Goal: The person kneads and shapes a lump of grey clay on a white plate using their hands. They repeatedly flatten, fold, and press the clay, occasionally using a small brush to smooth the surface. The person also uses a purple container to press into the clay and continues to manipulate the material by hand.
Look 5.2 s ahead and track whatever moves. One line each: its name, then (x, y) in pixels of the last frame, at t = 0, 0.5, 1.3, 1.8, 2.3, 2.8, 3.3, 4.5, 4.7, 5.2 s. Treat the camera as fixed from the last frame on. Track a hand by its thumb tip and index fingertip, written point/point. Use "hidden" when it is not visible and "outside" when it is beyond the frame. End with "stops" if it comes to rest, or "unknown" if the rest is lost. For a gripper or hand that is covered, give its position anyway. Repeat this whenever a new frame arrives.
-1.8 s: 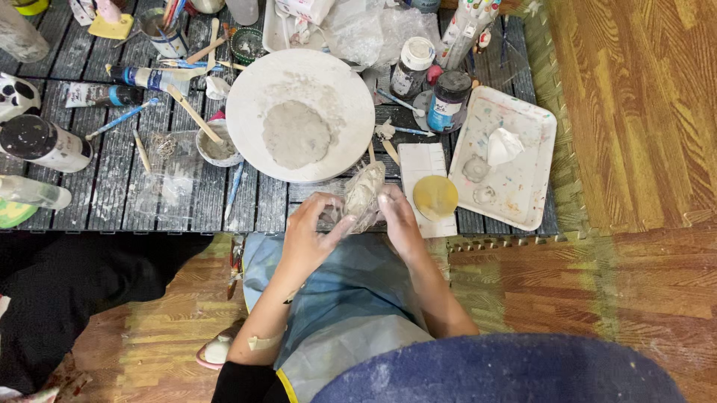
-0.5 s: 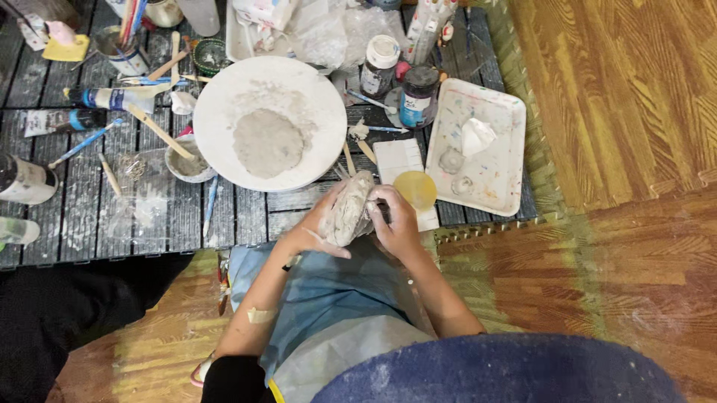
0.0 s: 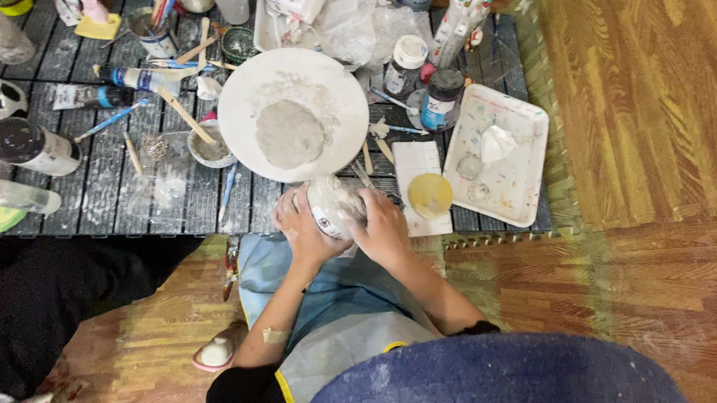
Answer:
plastic bag of grey clay: (334, 208) (315, 210) (246, 226) (105, 259) hidden (208, 219) (230, 222) stops
small lump of grey clay: hidden hidden hidden (369, 170) (366, 168) (362, 173) (337, 128) (335, 116) (327, 117) (313, 147)
round white turntable plate: (294, 114) (294, 114) (294, 114) (294, 114) (294, 114) (294, 114) (294, 114) (295, 131) stops
left hand: (352, 227)/(306, 183) (353, 235)/(302, 182) (330, 230)/(265, 196) (281, 248)/(213, 207) (186, 260)/(207, 206) (228, 212)/(248, 197) (237, 216)/(242, 240) (290, 195)/(289, 172) (303, 208)/(292, 171) (311, 158)/(299, 133)
right hand: (347, 218)/(359, 191) (345, 198)/(341, 189) (326, 179)/(309, 194) (389, 155)/(371, 151) (381, 145)/(371, 173) (361, 157)/(354, 155) (346, 108)/(337, 133) (342, 107)/(328, 103) (340, 94)/(318, 112) (312, 146)/(311, 109)

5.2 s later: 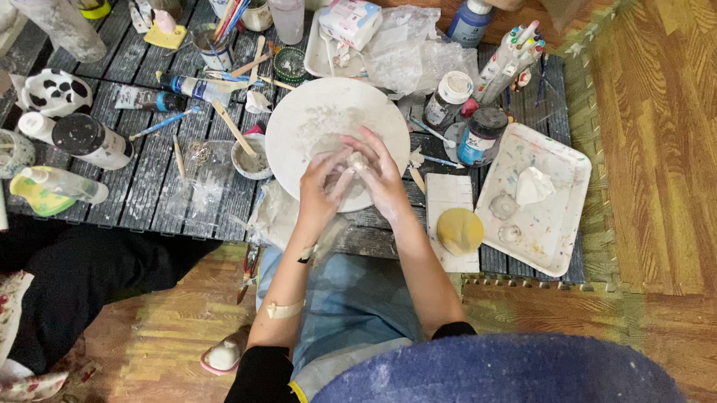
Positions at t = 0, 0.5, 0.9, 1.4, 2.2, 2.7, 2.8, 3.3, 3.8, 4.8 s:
small lump of grey clay: (356, 162) (344, 186) (352, 200) (353, 206) (325, 222) (268, 216) (281, 217) (325, 214) stops
blue and white sculpting tool: (431, 131) (431, 131) (431, 131) (431, 131) (431, 131) hidden hidden hidden (395, 107) (380, 193)
left hand: (353, 173)/(345, 148) (354, 196)/(340, 177) (359, 206)/(350, 192) (350, 211)/(342, 204) (312, 219)/(318, 234) (262, 222)/(272, 216) (278, 220)/(281, 214) (325, 220)/(320, 199) stops
right hand: (355, 162)/(359, 127) (355, 190)/(352, 171) (363, 199)/(360, 189) (353, 216)/(354, 201) (374, 218)/(368, 212) (440, 132)/(439, 136) (449, 136)/(447, 140) (467, 147)/(475, 136) (373, 117)/(375, 112) (370, 189)/(366, 189)

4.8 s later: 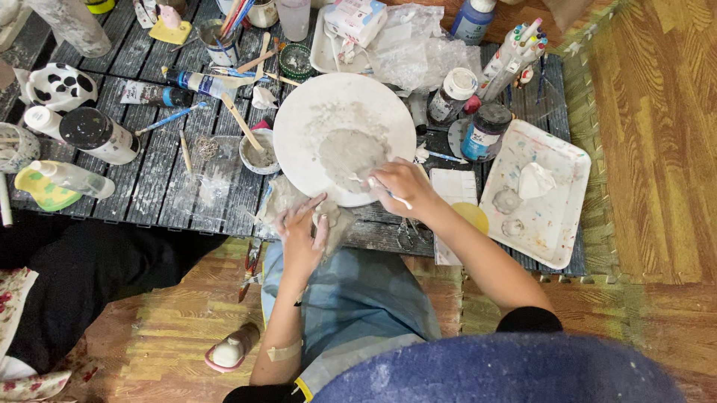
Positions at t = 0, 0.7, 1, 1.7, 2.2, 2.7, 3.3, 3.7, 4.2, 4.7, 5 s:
small lump of grey clay: (326, 213) (319, 210) (320, 210) (319, 209) (318, 210) (317, 210) (317, 211) (340, 223) (338, 220) (365, 223) (367, 224)
blue and white sculpting tool: (383, 189) (380, 177) (385, 155) (385, 149) (391, 194) (377, 159) (391, 153) (433, 175) (371, 143) (399, 175) (385, 153)
left hand: (325, 218)/(324, 201) (319, 215)/(318, 198) (316, 214)/(318, 196) (316, 216)/(316, 198) (314, 214)/(315, 201) (314, 215)/(313, 198) (315, 216)/(315, 198) (338, 227)/(339, 210) (337, 220)/(333, 205) (365, 230)/(359, 222) (366, 229)/(360, 221)
right hand: (374, 185)/(370, 185) (374, 175)/(373, 169) (371, 149)/(375, 148) (374, 147)/(374, 138) (386, 188)/(382, 184) (370, 154)/(365, 145) (384, 149)/(386, 148) (420, 166)/(422, 163) (363, 132)/(366, 128) (387, 164)/(388, 165) (380, 142)/(376, 137)

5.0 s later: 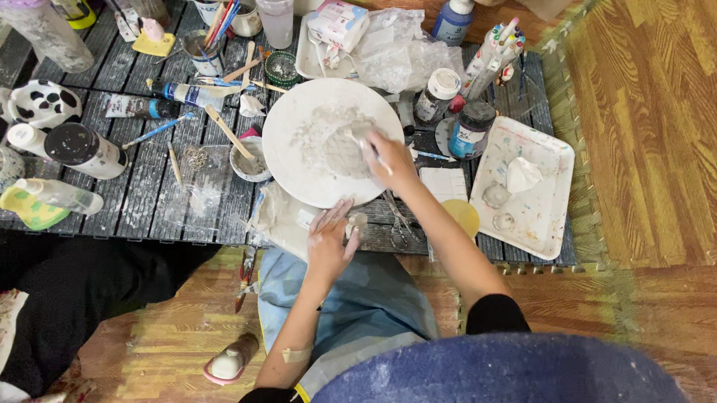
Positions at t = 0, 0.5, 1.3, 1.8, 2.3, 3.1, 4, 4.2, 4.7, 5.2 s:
small lump of grey clay: (356, 224) (351, 225) (331, 216) (331, 212) (278, 211) (345, 236) (336, 238) stops
blue and white sculpting tool: (371, 152) (385, 145) (385, 184) (395, 182) (362, 93) (336, 112) stops
left hand: (355, 229)/(349, 221) (352, 230)/(348, 218) (326, 215)/(329, 198) (329, 217)/(328, 197) (284, 219)/(278, 214) (339, 245)/(336, 238) (338, 229)/(332, 238) (334, 224)/(332, 237) (323, 223)/(317, 230) (336, 233)/(333, 229)
right hand: (365, 142)/(361, 137) (382, 138)/(382, 139) (384, 169)/(382, 169) (387, 173)/(388, 173) (369, 111)/(366, 100) (351, 236)/(343, 237) (344, 244)/(344, 246) (334, 244)/(337, 244) (337, 241)/(328, 225) (342, 230)/(335, 226)

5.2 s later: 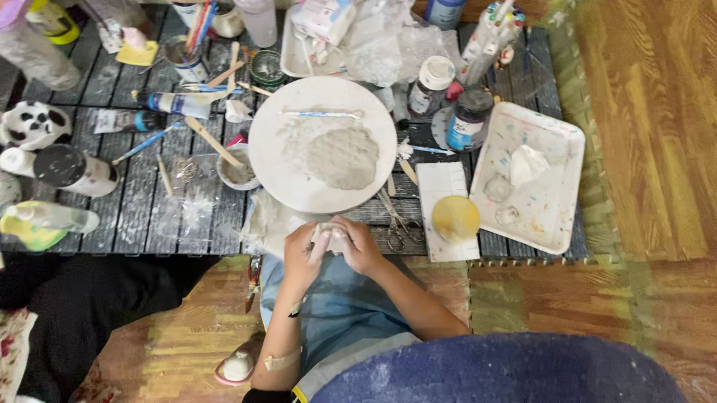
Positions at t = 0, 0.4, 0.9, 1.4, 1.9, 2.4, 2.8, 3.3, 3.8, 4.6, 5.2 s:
small lump of grey clay: (330, 236) (309, 216) (304, 181) (300, 176) (299, 169) (291, 164) (293, 166) (293, 168) (299, 176) (298, 182) (297, 182)
flat paintbrush with orange bristles: (225, 74) (225, 74) (225, 74) (225, 74) (225, 74) (236, 68) (224, 43) outside (354, 14) (383, 123) (377, 95)
left hand: (330, 233)/(328, 230) (299, 210)/(305, 207) (309, 197)/(302, 173) (307, 195)/(296, 166) (304, 188)/(296, 164) (297, 183)/(287, 159) (297, 184)/(289, 160) (299, 186)/(289, 163) (310, 194)/(294, 167) (314, 198)/(292, 179) (309, 197)/(292, 179)
right hand: (337, 230)/(329, 226) (362, 221)/(356, 211) (361, 137)/(361, 127) (300, 101)/(294, 95) (271, 84)/(261, 87) (256, 59)/(249, 53) (234, 59)/(235, 56) outside outside/(374, 2) (392, 109)/(397, 107) (387, 78)/(391, 71)

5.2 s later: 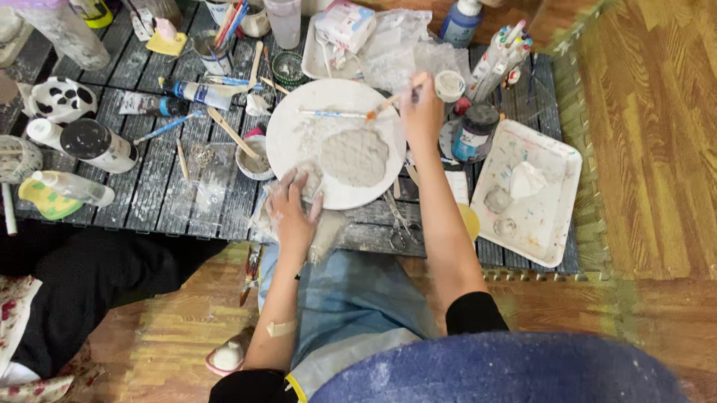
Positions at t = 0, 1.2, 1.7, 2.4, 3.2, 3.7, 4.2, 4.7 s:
flat paintbrush with orange bristles: (394, 101) outside (364, 45) (391, 164) (406, 127) (406, 130) (403, 41) outside
left hand: (318, 195)/(303, 176) (319, 199)/(313, 176) (320, 210)/(312, 186) (306, 202)/(299, 181) (320, 194)/(306, 167) (320, 189)/(307, 164) (319, 192)/(305, 167) (326, 193)/(311, 164)
right hand: (405, 85)/(408, 79) outside (354, 45)/(353, 50) (400, 150)/(402, 148) (412, 119)/(416, 117) (414, 122)/(415, 120) (414, 45)/(410, 39) outside

